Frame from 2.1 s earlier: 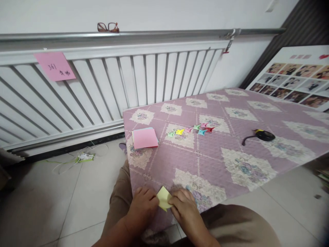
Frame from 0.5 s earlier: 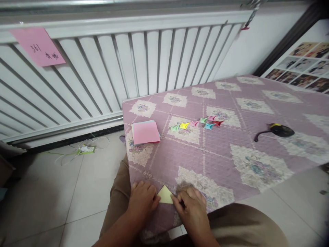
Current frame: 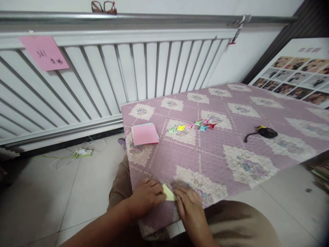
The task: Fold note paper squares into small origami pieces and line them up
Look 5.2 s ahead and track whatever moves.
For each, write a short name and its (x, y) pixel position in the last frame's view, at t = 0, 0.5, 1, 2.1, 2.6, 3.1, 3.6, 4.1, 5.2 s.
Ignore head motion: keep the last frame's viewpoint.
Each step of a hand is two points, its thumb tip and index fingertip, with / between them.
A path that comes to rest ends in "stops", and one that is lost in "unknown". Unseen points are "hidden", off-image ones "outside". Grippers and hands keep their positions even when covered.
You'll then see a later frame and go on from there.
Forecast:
pale yellow folded note paper: (168, 193) (165, 191) (164, 193) (162, 192) (161, 191) (162, 182) (163, 185) (163, 208) (165, 199)
left hand: (163, 199)/(165, 197) (157, 206)/(162, 201) (150, 205)/(156, 198) (157, 197)/(155, 196) (155, 191)/(155, 192) (159, 195)/(166, 189) (161, 195)/(162, 195) (159, 203)/(161, 210) (161, 200)/(157, 197)
right hand: (178, 196)/(172, 192) (169, 205)/(162, 197) (175, 205)/(170, 198) (167, 199)/(164, 195) (166, 192)/(166, 195) (168, 187)/(166, 192) (169, 190)/(169, 195) (172, 206)/(160, 208) (168, 195)/(174, 205)

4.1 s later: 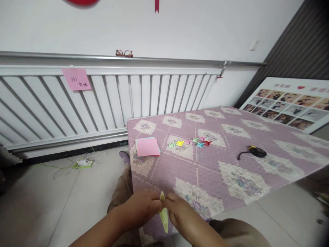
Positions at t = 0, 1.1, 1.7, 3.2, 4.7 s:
pale yellow folded note paper: (163, 211) (165, 201) (166, 200) (169, 202) (170, 201)
left hand: (160, 207)/(161, 214) (162, 203)/(158, 200) (168, 199)/(170, 203) (166, 211)/(165, 216) (170, 213)/(172, 208)
right hand: (171, 210)/(161, 212) (167, 197)/(172, 208) (171, 194)/(171, 202) (173, 190)/(173, 199) (173, 192)/(172, 194)

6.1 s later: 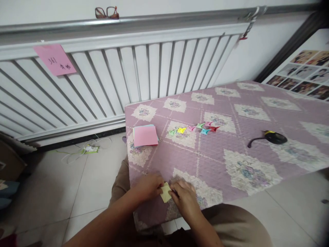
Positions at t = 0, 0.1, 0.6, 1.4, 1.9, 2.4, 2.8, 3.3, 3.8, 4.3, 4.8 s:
left hand: (161, 190)/(161, 189) (162, 189)/(161, 189) (160, 190)/(159, 192) (160, 195)/(159, 196) (161, 203)/(165, 195) (160, 204)/(163, 194) (160, 196)/(160, 194) (160, 190)/(161, 187) (161, 193)/(161, 193) (161, 189)/(159, 193) (158, 196)/(158, 200)
right hand: (171, 191)/(171, 192) (171, 191)/(171, 192) (170, 193)/(170, 196) (171, 197)/(168, 196) (177, 204)/(169, 196) (168, 209)/(162, 198) (171, 196)/(168, 199) (173, 193)/(172, 191) (172, 195)/(169, 193) (170, 190)/(168, 192) (171, 200)/(169, 200)

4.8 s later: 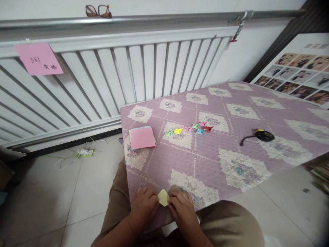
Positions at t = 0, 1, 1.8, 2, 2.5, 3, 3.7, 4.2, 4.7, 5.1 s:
left hand: (157, 199)/(157, 203) (156, 193)/(154, 197) (156, 193)/(154, 194) (157, 193)/(154, 194) (163, 201)/(162, 200) (161, 203)/(162, 200) (152, 205)/(156, 198) (158, 212)/(159, 199) (153, 207)/(156, 198) (153, 207)/(157, 198)
right hand: (170, 203)/(168, 203) (169, 194)/(171, 200) (169, 195)/(171, 201) (168, 195)/(171, 200) (171, 195)/(170, 198) (168, 210)/(164, 200) (167, 215)/(163, 199) (169, 214)/(166, 201) (173, 210)/(169, 201) (171, 205)/(166, 197)

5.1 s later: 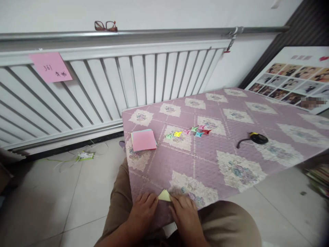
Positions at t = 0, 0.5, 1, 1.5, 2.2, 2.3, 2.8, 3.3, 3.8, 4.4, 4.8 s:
pale yellow folded note paper: (164, 196) (162, 196) (163, 193) (164, 190) (166, 192) (167, 194) (166, 194) (166, 200) (169, 194) stops
left hand: (155, 208)/(159, 199) (154, 199)/(159, 193) (160, 195)/(163, 195) (162, 190)/(166, 190) (165, 188)/(168, 187) (165, 187)/(168, 186) (163, 190)/(168, 192) (161, 192)/(167, 196) (166, 204)/(169, 199) (167, 192)/(164, 190) (169, 193)/(167, 180)
right hand: (172, 205)/(168, 197) (170, 199)/(164, 195) (169, 197)/(165, 197) (168, 193)/(165, 193) (166, 188)/(165, 190) (167, 187)/(166, 191) (171, 190)/(168, 194) (169, 200)/(163, 199) (171, 201)/(165, 201) (171, 191)/(171, 196) (169, 187)/(168, 191)

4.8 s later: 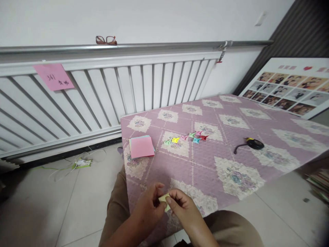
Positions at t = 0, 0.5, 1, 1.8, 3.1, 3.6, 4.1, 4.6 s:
pale yellow folded note paper: (166, 201) (165, 200) (162, 198) (163, 201) (164, 205) (162, 207) stops
left hand: (165, 202)/(164, 188) (166, 204)/(167, 213) (162, 204)/(160, 207) (162, 203)/(161, 212) (162, 207)/(163, 213) (159, 206)/(159, 213) (158, 204)/(160, 204) (157, 202)/(158, 203)
right hand: (165, 196)/(165, 199) (167, 191)/(166, 196) (164, 189)/(166, 200) (165, 191)/(165, 201) (165, 195)/(166, 203) (164, 201)/(164, 207) (167, 205)/(163, 205) (168, 205)/(165, 206)

